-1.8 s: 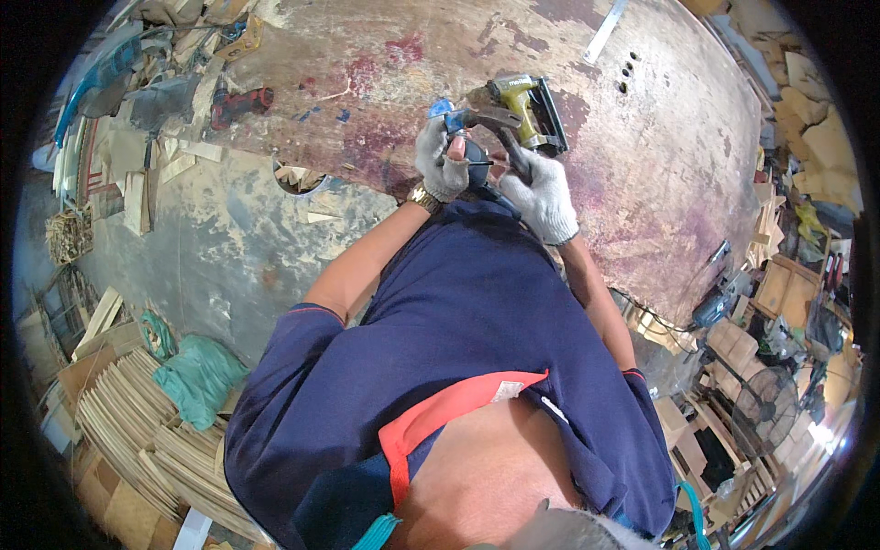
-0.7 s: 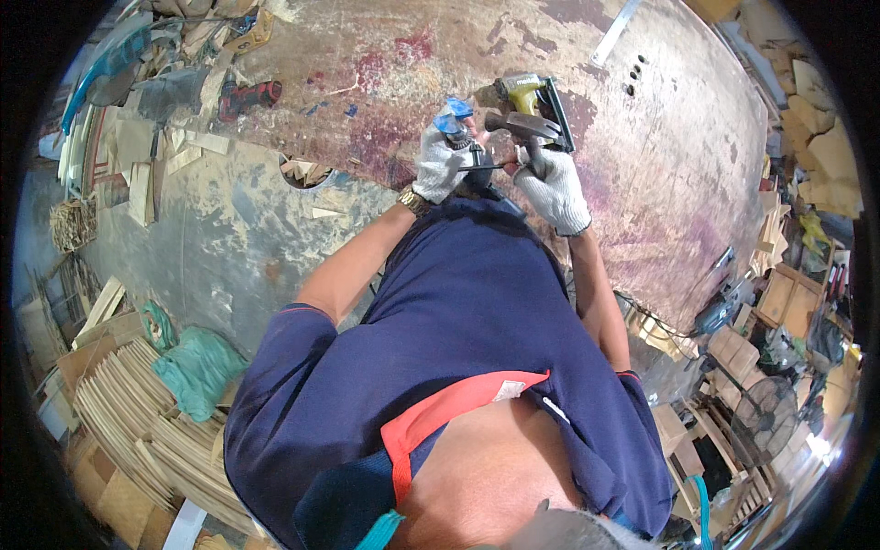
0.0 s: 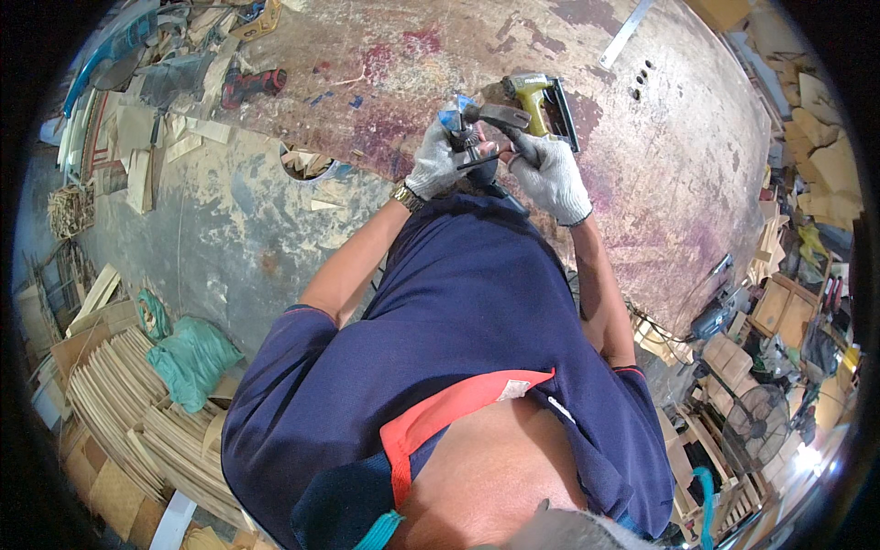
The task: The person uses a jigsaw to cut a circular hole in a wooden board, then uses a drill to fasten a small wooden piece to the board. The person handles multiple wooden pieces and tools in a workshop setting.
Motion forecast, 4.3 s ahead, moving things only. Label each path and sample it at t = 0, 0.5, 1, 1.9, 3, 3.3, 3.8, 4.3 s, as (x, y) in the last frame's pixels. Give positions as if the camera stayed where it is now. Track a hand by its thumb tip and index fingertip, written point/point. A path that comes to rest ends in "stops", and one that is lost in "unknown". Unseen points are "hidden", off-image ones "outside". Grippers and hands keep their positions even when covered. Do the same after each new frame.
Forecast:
dark corded drill with blue-tipped bit: (480, 168) (479, 165) (483, 166) (477, 173) (454, 165) (467, 161) (496, 165) (495, 173)
claw hammer: (514, 133) (510, 130) (537, 168) (554, 164) (612, 175) stops
left hand: (491, 152)/(479, 123) (497, 143)/(474, 121) (490, 139)/(473, 121) (471, 146)/(467, 127) (406, 132)/(421, 107) (452, 148)/(457, 135) (499, 129)/(507, 130) (291, 28)/(307, 31)
right hand: (512, 159)/(507, 158) (509, 152)/(509, 141) (548, 187)/(545, 185) (565, 185)/(560, 196) (480, 169)/(478, 156) (476, 176)/(474, 164) (510, 159)/(533, 134) (500, 145)/(506, 141)

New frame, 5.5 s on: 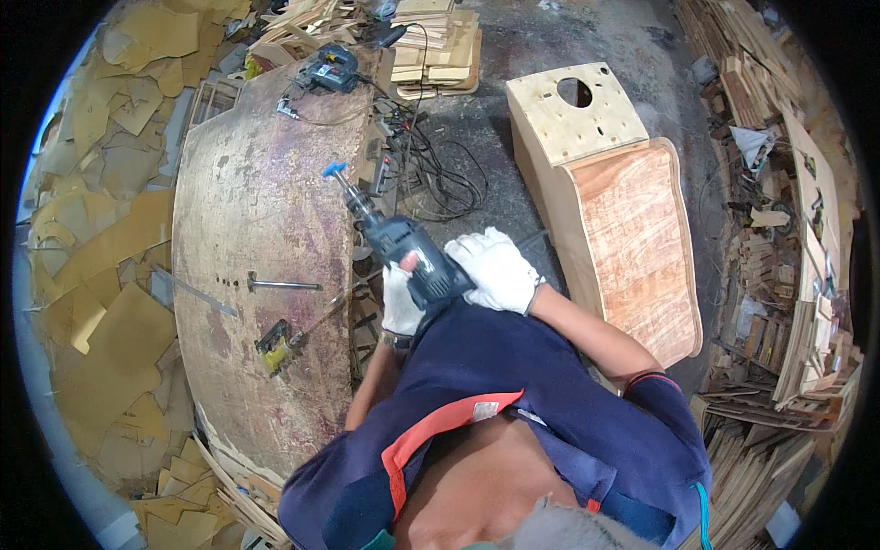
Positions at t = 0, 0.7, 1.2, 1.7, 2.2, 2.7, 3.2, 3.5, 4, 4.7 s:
dark corded drill with blue-tipped bit: (413, 258) (418, 134) (381, 63) (385, 25) (426, 7) (470, 2) outside outside outside outside
left hand: (413, 256)/(415, 241) (369, 109)/(409, 96) (322, 61)/(364, 37) (343, 21)/(362, 19) outside/(421, 4) outside/(468, 1) outside outside outside outside
right hand: (466, 291)/(454, 248) (476, 158)/(457, 127) (438, 64)/(417, 54) (440, 23)/(412, 12) (589, 51)/(596, 52) (614, 77)/(617, 82) outside outside outside (346, 18)/(349, 20)

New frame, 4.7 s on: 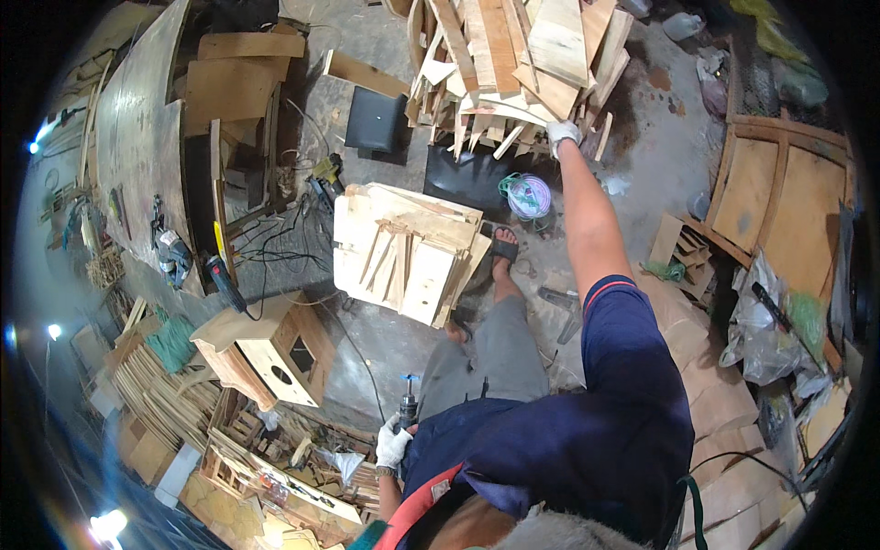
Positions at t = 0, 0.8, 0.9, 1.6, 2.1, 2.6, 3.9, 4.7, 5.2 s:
dark corded drill with blue-tipped bit: (407, 419) (413, 405) (410, 402) (378, 410) (354, 446) (349, 461) (238, 402) (193, 367) (178, 369)
pale yellowish triangular plywood piece: (557, 41) (527, 181) (519, 203) (379, 379) (334, 416) (373, 408) (196, 346) (165, 294) (135, 307)
left hand: (416, 427)/(408, 418) (418, 415)/(407, 400) (415, 411)/(405, 397) (371, 401)/(372, 394) (328, 443)/(336, 433) (330, 468)/(329, 451) (230, 407)/(231, 393) (187, 375)/(188, 362) (174, 375)/(176, 364)
right hand: (546, 123)/(551, 124) (553, 203)/(553, 210) (547, 224)/(546, 232) (447, 379)/(447, 372) (407, 410)/(403, 407) (397, 394)/(394, 387) (162, 346)/(163, 338) (129, 283)/(136, 285) (117, 302)/(120, 300)

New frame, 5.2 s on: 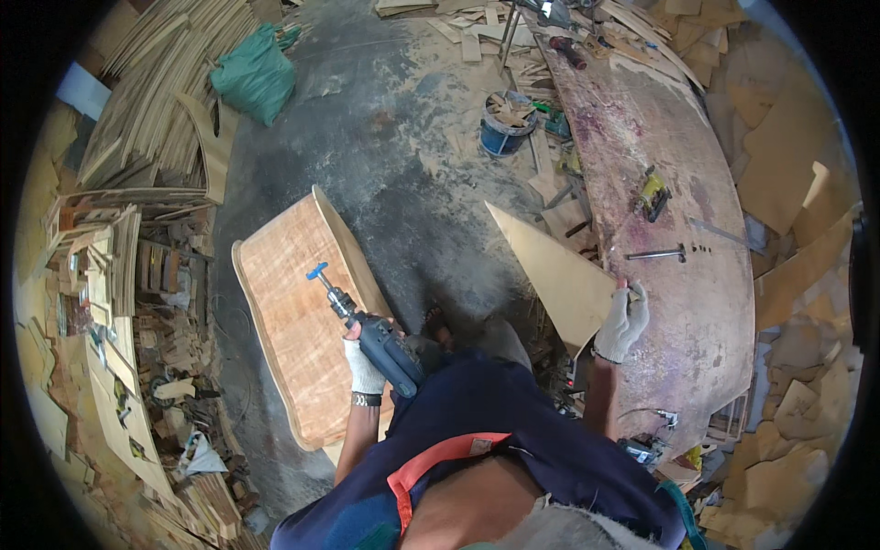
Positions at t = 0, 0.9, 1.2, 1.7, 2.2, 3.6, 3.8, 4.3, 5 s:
dark corded drill with blue-tipped bit: (385, 351) (372, 149) (392, 100) (418, 41) (451, 20) (457, 48) (446, 42) (424, 53) (402, 136)
pale yellowish triangular plywood piece: (564, 279) (583, 162) (614, 156) (601, 136) stops
left hand: (351, 322)/(371, 314) (332, 150)/(353, 154) (353, 102)/(375, 112) (403, 49)/(416, 60) (454, 29)/(462, 42) (454, 8)/(453, 14) (472, 15)/(469, 20) (473, 53)/(471, 57) (575, 127)/(563, 139)
right hand: (624, 284)/(620, 287) (648, 169)/(648, 168) (657, 186)/(657, 180) (535, 115)/(548, 116) (446, 42)/(466, 37) (443, 56)/(457, 66) (427, 52)/(440, 63) (408, 64)/(413, 81) (400, 142)/(385, 165)

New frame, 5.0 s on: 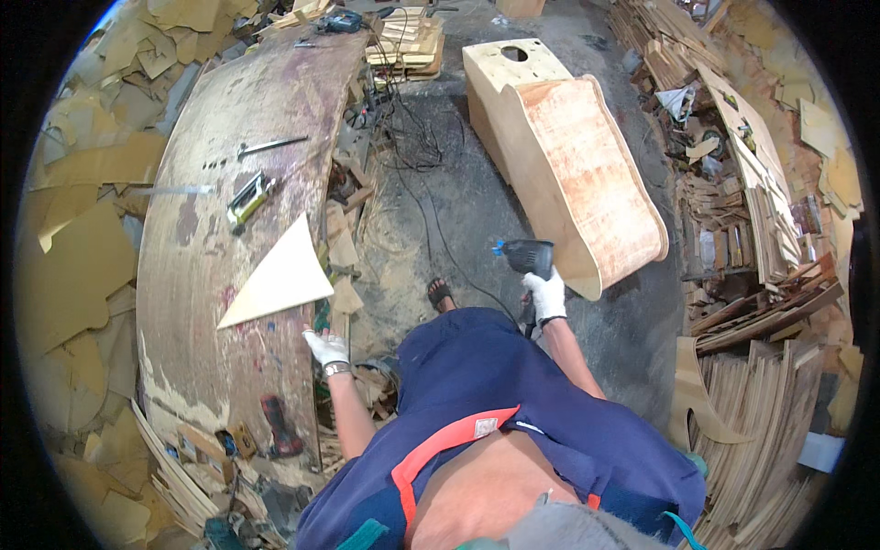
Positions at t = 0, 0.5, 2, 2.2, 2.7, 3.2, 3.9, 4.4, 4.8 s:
dark corded drill with blue-tipped bit: (529, 258) (582, 208) (325, 57) stops
pale yellowish triangular plywood piece: (283, 279) (277, 270) (301, 89) (272, 59) stops
long pinkish triangular plywood piece: hidden hidden hidden hidden (300, 4) (300, 4) (324, 8) (319, 10) (330, 5)
left hand: (301, 325)/(316, 329) (281, 279)/(294, 274) (311, 76)/(297, 91) (314, 30)/(300, 38) (294, 52)/(276, 55) (271, 60)/(257, 60) (270, 53)/(259, 54) stops
right hand: (526, 276)/(539, 263) (578, 223)/(579, 227) (338, 75)/(340, 86) (364, 55)/(372, 60) (358, 5)/(361, 10) (333, 3)/(334, 6) (322, 8)/(324, 10) (331, 13)/(333, 14) (353, 7)/(354, 11)

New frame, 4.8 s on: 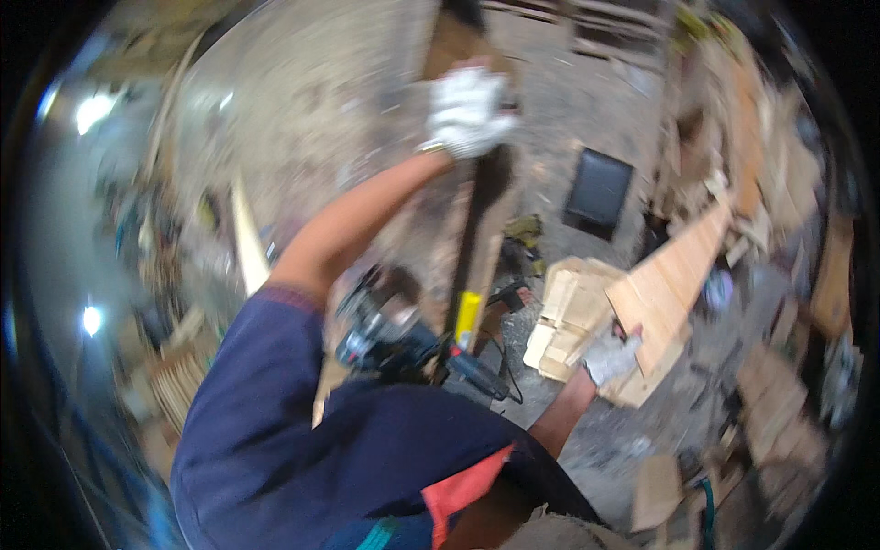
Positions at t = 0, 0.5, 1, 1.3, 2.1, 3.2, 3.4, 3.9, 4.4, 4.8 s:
dark corded drill with blue-tipped bit: (288, 304) (288, 304) (288, 304) (288, 304) (288, 304) (288, 304) (288, 304) (288, 304) (288, 304) (413, 307)
pale yellowish triangular plywood piece: (249, 245) (249, 245) (270, 253) (237, 281) (254, 409) (316, 304) (334, 303) stops
long pinkish triangular plywood piece: (664, 286) (561, 396) (282, 351) (247, 352) (282, 337) (294, 316) (294, 316) hidden hidden hidden
left hand: (510, 115)/(498, 78) (379, 234)/(364, 192) (280, 278)/(274, 273) (241, 288)/(249, 282) (245, 414)/(251, 415) (302, 372)/(303, 375) (318, 370)/(318, 372) (322, 374)/(319, 372) (318, 371)/(316, 367) (313, 360)/(310, 356)
right hand: (637, 329)/(638, 320) (549, 452)/(568, 415) (338, 428)/(365, 403) (293, 403)/(316, 376) (297, 340)/(309, 342) (314, 306)/(318, 300) (332, 306)/(337, 302) (351, 309)/(355, 302) (294, 332)/(307, 328) (410, 351)/(423, 338)

